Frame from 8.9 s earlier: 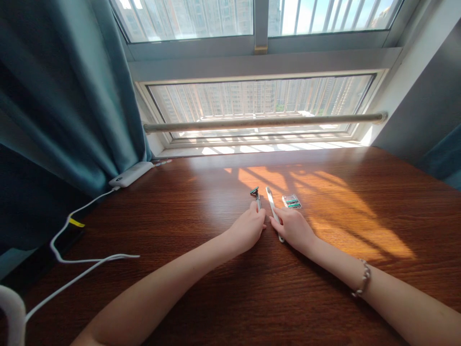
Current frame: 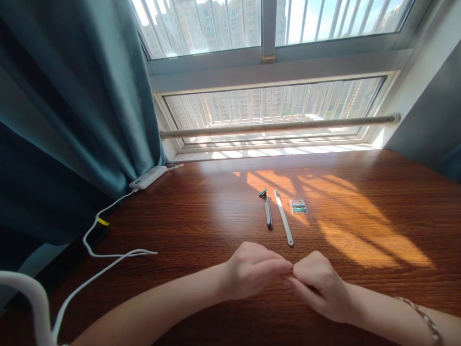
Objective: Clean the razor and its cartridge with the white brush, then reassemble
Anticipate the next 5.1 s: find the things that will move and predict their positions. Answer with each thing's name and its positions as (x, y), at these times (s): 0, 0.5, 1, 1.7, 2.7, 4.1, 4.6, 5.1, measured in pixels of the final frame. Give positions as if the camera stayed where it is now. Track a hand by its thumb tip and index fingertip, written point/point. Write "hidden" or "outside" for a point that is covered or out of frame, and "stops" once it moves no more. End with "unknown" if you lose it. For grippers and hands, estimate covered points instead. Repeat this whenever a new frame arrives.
grey and black razor handle: (268, 212) (268, 208) (266, 209) (278, 207) (270, 222) (272, 224) stops
green and black razor cartridge: (262, 193) (262, 192) (260, 194) (282, 190) (282, 202) (288, 215) (288, 216) (289, 220)
left hand: (284, 275)/(289, 272) (275, 212)/(264, 219) (273, 218)/(265, 224) (275, 223)/(268, 232) (279, 224)/(284, 220) (278, 211)/(272, 234) (278, 212)/(271, 235) (279, 214)/(269, 237)
right hand: (285, 279)/(301, 301) (285, 219)/(288, 226) (274, 236)/(270, 215) (288, 213)/(284, 212) (291, 210)/(290, 201) (288, 225)/(283, 206) (289, 227)/(283, 207) (291, 230)/(283, 209)

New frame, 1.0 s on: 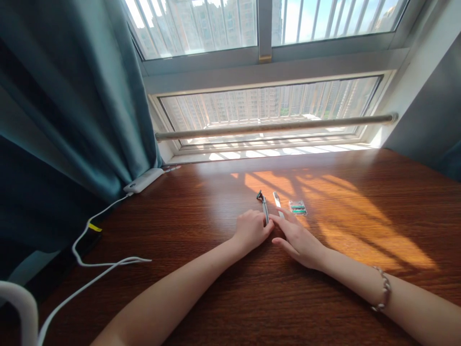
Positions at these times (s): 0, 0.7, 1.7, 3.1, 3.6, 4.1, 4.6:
grey and black razor handle: (265, 210) (277, 209) (270, 224) (272, 226) (271, 227) stops
green and black razor cartridge: (259, 195) (282, 190) (282, 203) (288, 216) (288, 217) (289, 221) (291, 220)
left hand: (272, 220)/(264, 226) (274, 225)/(267, 235) (279, 227)/(284, 223) (277, 214)/(271, 238) (277, 214)/(270, 239) (278, 217)/(268, 242) (277, 217)/(274, 244)
right hand: (274, 240)/(269, 218) (287, 215)/(284, 215) (291, 212)/(290, 202) (287, 228)/(282, 208) (288, 230)/(282, 210) (291, 233)/(283, 212) (292, 234)/(284, 212)

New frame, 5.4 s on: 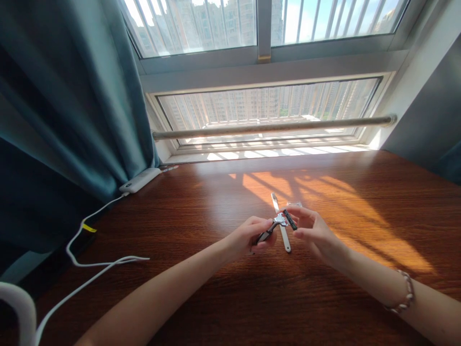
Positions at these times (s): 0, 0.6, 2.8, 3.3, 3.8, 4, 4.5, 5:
grey and black razor handle: (269, 231) (258, 224) (258, 230) (258, 231) (254, 227) (250, 223) (258, 233) (251, 221)
green and black razor cartridge: (290, 220) (272, 244) stops
white brush: (283, 231) (283, 231) (283, 231) (283, 231) (283, 231) (283, 231) (278, 218) (292, 218)
left hand: (273, 222)/(269, 246) (261, 207)/(268, 229) (257, 207)/(261, 233) (257, 207)/(260, 234) (254, 203)/(258, 229) (253, 202)/(255, 228) (258, 241)/(260, 236) (246, 228)/(252, 228)
right hand: (293, 235)/(285, 212) (275, 258)/(268, 239) unknown

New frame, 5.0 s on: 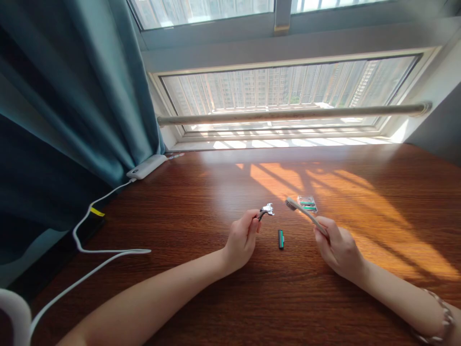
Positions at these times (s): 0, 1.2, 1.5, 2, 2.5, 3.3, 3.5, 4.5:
white brush: (308, 214) (304, 220) (304, 214) (300, 216) (299, 213) (297, 221) (300, 213) (301, 211)

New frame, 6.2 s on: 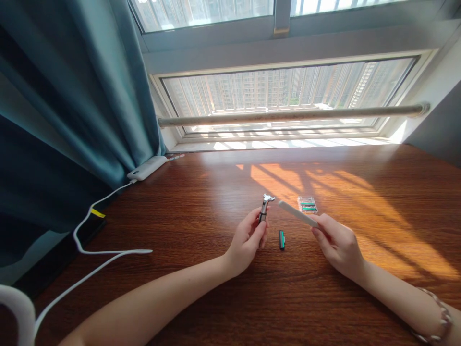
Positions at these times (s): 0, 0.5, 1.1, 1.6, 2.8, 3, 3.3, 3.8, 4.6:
grey and black razor handle: (263, 215) (268, 234) (267, 233) (262, 227) (262, 228) (262, 227) (264, 227) (267, 230) (261, 223)
left hand: (267, 225)/(271, 214) (271, 228)/(276, 224) (269, 226)/(272, 219) (264, 218)/(267, 224) (264, 219)/(275, 226) (263, 218)/(274, 226) (264, 220)/(276, 226) (267, 225)/(276, 230) (263, 222)/(263, 224)

